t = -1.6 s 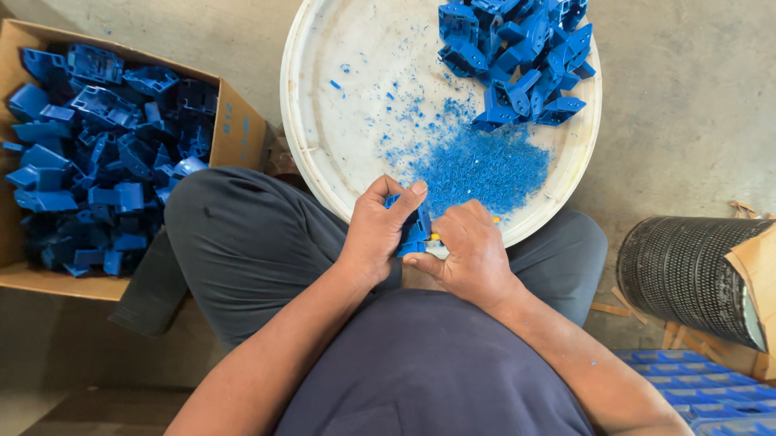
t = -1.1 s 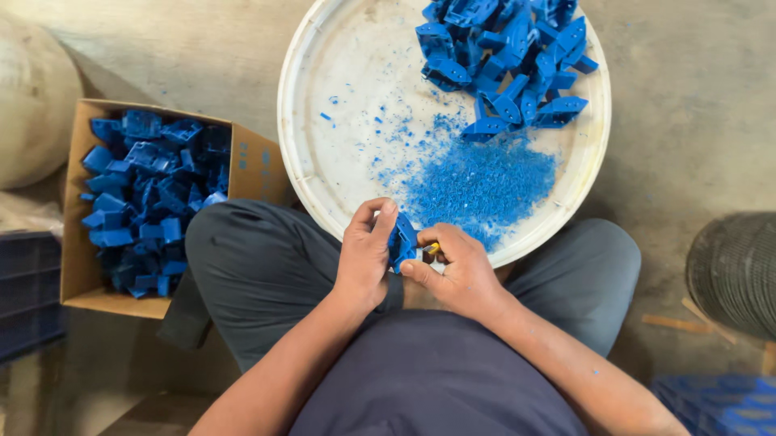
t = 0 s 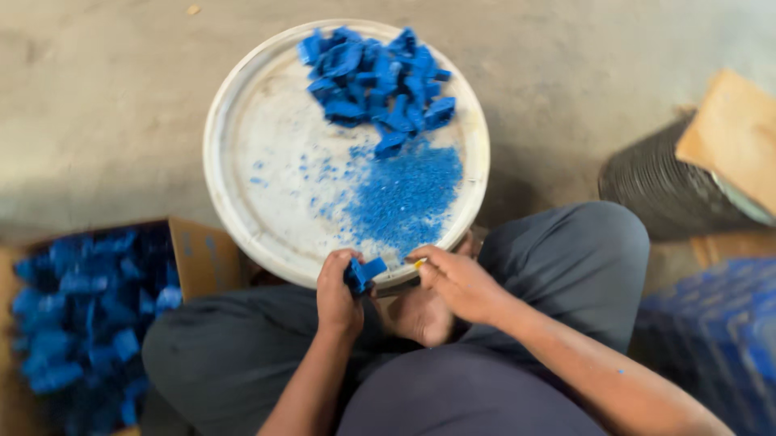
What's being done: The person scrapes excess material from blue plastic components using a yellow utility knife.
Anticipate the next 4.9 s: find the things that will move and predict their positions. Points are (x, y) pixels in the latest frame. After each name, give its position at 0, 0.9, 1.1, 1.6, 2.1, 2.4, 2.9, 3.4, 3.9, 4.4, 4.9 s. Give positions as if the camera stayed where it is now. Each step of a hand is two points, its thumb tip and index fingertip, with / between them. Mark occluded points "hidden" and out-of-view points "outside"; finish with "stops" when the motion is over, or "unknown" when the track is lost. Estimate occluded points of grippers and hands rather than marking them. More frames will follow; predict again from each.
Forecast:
blue plastic component: (361, 274) (363, 257) (367, 257) (369, 257) (370, 259) (371, 260) (367, 257) (371, 257) (371, 256) (371, 253) (374, 249)
yellow utility knife: (423, 263) (388, 236) (384, 239) (386, 241) (386, 245) (388, 248) (388, 251) (397, 249) (395, 250) (401, 256) (403, 236)
left hand: (345, 256)/(356, 257) (354, 222)/(361, 224) (360, 219)/(366, 225) (363, 221)/(365, 224) (365, 221)/(365, 225) (367, 222)/(366, 226) (361, 218)/(362, 221) (364, 219)/(364, 223) (363, 217)/(362, 222) (363, 217)/(360, 222) (353, 222)/(371, 230)
right hand: (424, 268)/(411, 259) (364, 282)/(371, 234) (359, 285)/(374, 243) (359, 283)/(380, 247) (361, 285)/(381, 248) (362, 284)/(384, 251) (359, 281)/(387, 258) (360, 279)/(388, 257) (359, 277)/(391, 257) (361, 279)/(397, 267) (378, 246)/(396, 245)

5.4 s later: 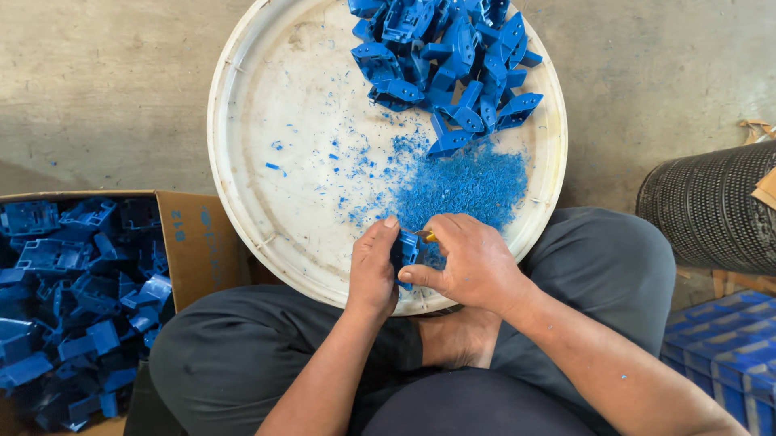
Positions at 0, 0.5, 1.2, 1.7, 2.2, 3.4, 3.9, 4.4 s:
blue plastic component: (405, 254) (408, 256) (413, 256) (408, 256) (399, 237) (397, 256) stops
yellow utility knife: (436, 240) (434, 245) (437, 251) (440, 258) (438, 243) (430, 258) stops
left hand: (391, 221)/(402, 236) (397, 221)/(403, 244) (404, 219)/(406, 248) (400, 219)/(401, 240) (399, 238)/(397, 238) (385, 216)/(387, 241) stops
right hand: (402, 282)/(430, 239) (400, 292)/(431, 244) (400, 294)/(438, 257) (410, 265)/(444, 265) (405, 263)/(436, 249) (414, 265)/(411, 255) stops

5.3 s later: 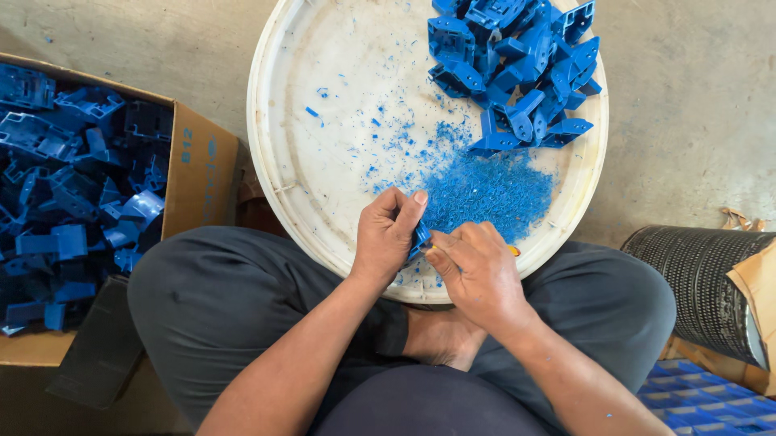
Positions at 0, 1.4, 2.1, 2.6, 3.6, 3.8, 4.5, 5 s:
yellow utility knife: (464, 249) (451, 243) (451, 244) (448, 245) (457, 252) (465, 254) (468, 258) (449, 246)
left hand: (422, 195)/(409, 223) (424, 204)/(416, 221) (423, 204)/(415, 221) (423, 204)/(415, 221) (419, 196)/(412, 216) (422, 195)/(415, 215) (419, 195)/(412, 216) (389, 189)/(402, 202)
right hand: (428, 255)/(430, 235) (409, 274)/(445, 240) (408, 274)/(445, 243) (408, 274)/(442, 245) (408, 274)/(449, 253) (407, 272)/(450, 257) (407, 270)/(449, 264) (415, 254)/(446, 255)

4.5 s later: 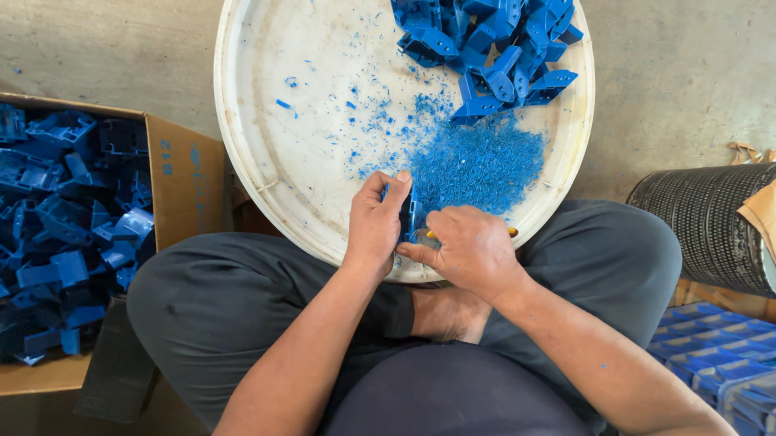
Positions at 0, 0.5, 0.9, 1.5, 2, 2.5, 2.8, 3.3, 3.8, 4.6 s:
yellow utility knife: (461, 233) (441, 223) (441, 232) (448, 216) (444, 232) (452, 225) (459, 224) (457, 223) (454, 243) (446, 221)
left hand: (404, 176)/(400, 198) (372, 174)/(387, 186) (375, 177)/(391, 189) (404, 181)/(405, 202) (397, 178)/(400, 198) (388, 168)/(392, 189) (391, 169)/(391, 193) (392, 170)/(392, 194) (402, 175)/(398, 197) (382, 173)/(396, 187)
right hand: (401, 253)/(442, 241) (407, 236)/(439, 233) (409, 232)/(441, 242) (433, 206)/(446, 207) (424, 230)/(436, 228) (405, 253)/(427, 222) (408, 249)/(429, 222) (406, 246)/(429, 221) (405, 261)/(436, 256) (413, 250)/(432, 218)

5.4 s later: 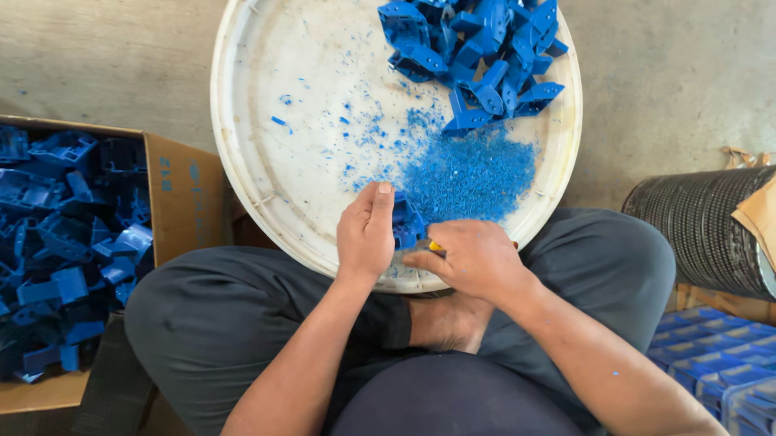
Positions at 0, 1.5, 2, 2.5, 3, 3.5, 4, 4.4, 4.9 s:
blue plastic component: (406, 222) (403, 214) (380, 183) (396, 200) (397, 204) (395, 202) stops
yellow utility knife: (456, 246) (435, 204) (427, 217) (415, 227) (418, 223) (413, 237) (427, 223) (431, 236) (424, 215)
left hand: (382, 185)/(394, 206) (373, 197)/(396, 202) (370, 145)/(368, 154) (389, 167)/(388, 170) (388, 170)/(385, 174) (382, 169)/(379, 173) (380, 171)/(373, 178) (384, 164)/(381, 151) (382, 156)/(373, 178)
right hand: (407, 261)/(445, 254) (419, 214)/(418, 186) (430, 230)/(421, 234) (419, 240)/(403, 232) (425, 241)/(409, 225) (422, 254)/(405, 227) (428, 243)/(419, 216) (438, 251)/(419, 234) (433, 230)/(424, 234)

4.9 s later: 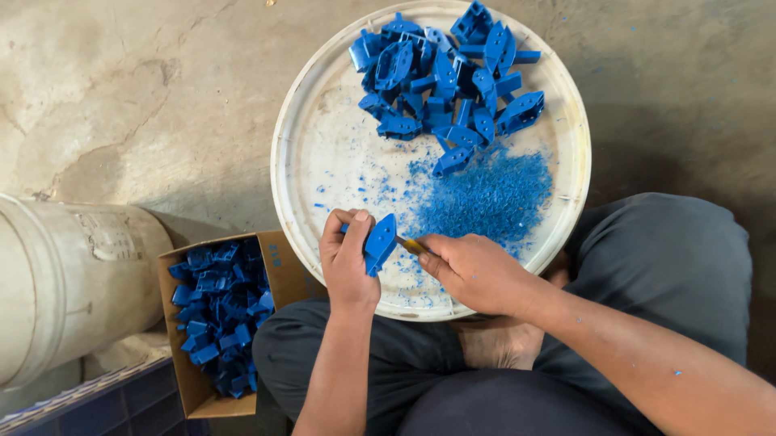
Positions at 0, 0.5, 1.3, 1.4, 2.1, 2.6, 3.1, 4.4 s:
blue plastic component: (378, 243) (383, 245) (381, 242) (379, 243) (403, 263) (395, 245) (404, 261) (408, 254)
yellow utility knife: (416, 247) (408, 262) (416, 242) (417, 246) (451, 228) (448, 249) (443, 264) (437, 258)
left hand: (361, 214)/(359, 231) (364, 218)/(363, 235) (358, 219)/(361, 234) (356, 221)/(359, 236) (388, 237)/(390, 239) (424, 267)/(404, 224) (422, 290)/(419, 244) (430, 270)/(422, 240)
right hand: (420, 259)/(426, 262) (412, 273)/(411, 267) (418, 262)/(412, 241) (421, 257)/(423, 245) (438, 244)/(440, 226) (440, 236)/(436, 244) (445, 271)/(444, 254) (443, 268)/(439, 249)

